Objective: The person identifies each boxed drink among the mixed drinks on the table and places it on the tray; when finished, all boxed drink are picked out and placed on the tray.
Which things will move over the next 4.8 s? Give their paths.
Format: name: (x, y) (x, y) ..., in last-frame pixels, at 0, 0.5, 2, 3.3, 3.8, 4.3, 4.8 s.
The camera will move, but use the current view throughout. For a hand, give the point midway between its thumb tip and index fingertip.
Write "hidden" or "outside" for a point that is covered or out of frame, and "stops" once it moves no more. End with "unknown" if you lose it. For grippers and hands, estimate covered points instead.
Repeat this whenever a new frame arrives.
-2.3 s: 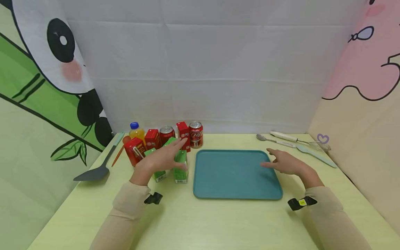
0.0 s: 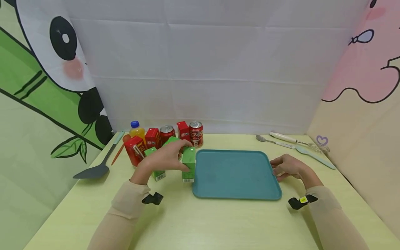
green drink carton: (189, 165) (197, 161) (226, 157) (251, 152) stops
left hand: (187, 158) (194, 153) (222, 150) (246, 143) stops

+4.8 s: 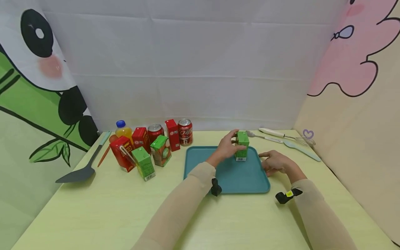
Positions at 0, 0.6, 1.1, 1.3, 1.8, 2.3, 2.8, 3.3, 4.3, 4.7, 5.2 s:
green drink carton: (144, 164) (144, 164) (144, 164) (144, 164) (144, 164) (144, 164) (144, 164) (144, 164) (146, 164) (146, 166) (150, 174)
left hand: (236, 137) (232, 136) (232, 136) (232, 136) (232, 136) (230, 136) (205, 138) (154, 143) (146, 153) (144, 156) (146, 167)

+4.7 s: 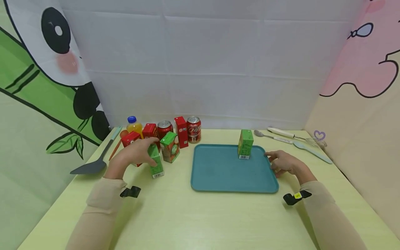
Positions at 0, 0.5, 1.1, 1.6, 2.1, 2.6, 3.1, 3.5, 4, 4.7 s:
green drink carton: (156, 162) (159, 170) (165, 171) (166, 172) (175, 165) (192, 155) (209, 149) (220, 147) (227, 148) (233, 147)
left hand: (154, 152) (156, 163) (158, 167) (159, 169) (168, 162) (185, 152) (203, 146) (213, 145) (221, 146) (226, 144)

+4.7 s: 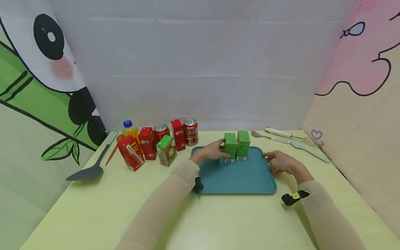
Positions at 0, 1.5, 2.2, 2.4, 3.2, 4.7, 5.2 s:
left hand: (223, 146) (220, 147) (210, 149) (204, 148) (175, 135) (169, 145) (166, 147)

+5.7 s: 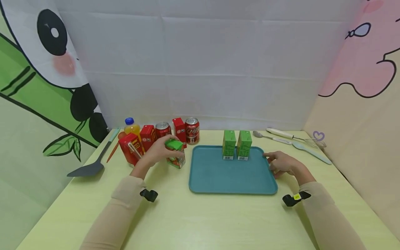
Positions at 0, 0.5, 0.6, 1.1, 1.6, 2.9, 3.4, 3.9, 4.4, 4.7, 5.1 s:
green and orange drink carton: (176, 154) (176, 153) (175, 153) (175, 154) (178, 153) (209, 148) (211, 147) (212, 145) stops
left hand: (175, 146) (173, 144) (171, 145) (172, 150) (173, 147) (204, 143) (205, 145) (205, 142) stops

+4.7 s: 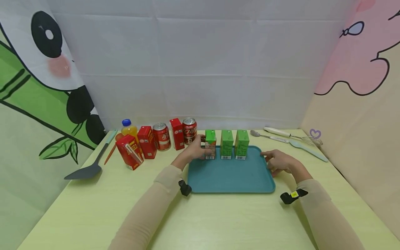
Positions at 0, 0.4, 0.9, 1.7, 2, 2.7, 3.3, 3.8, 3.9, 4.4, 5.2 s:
red drink carton: (177, 134) (177, 134) (177, 134) (177, 134) (177, 134) (177, 134) (180, 137) (181, 137) (181, 137) (180, 139) (194, 144)
left hand: (203, 143) (200, 142) (180, 135) (166, 128) (168, 125) (171, 122) (173, 127) (174, 130) (174, 131) (174, 133) (188, 138)

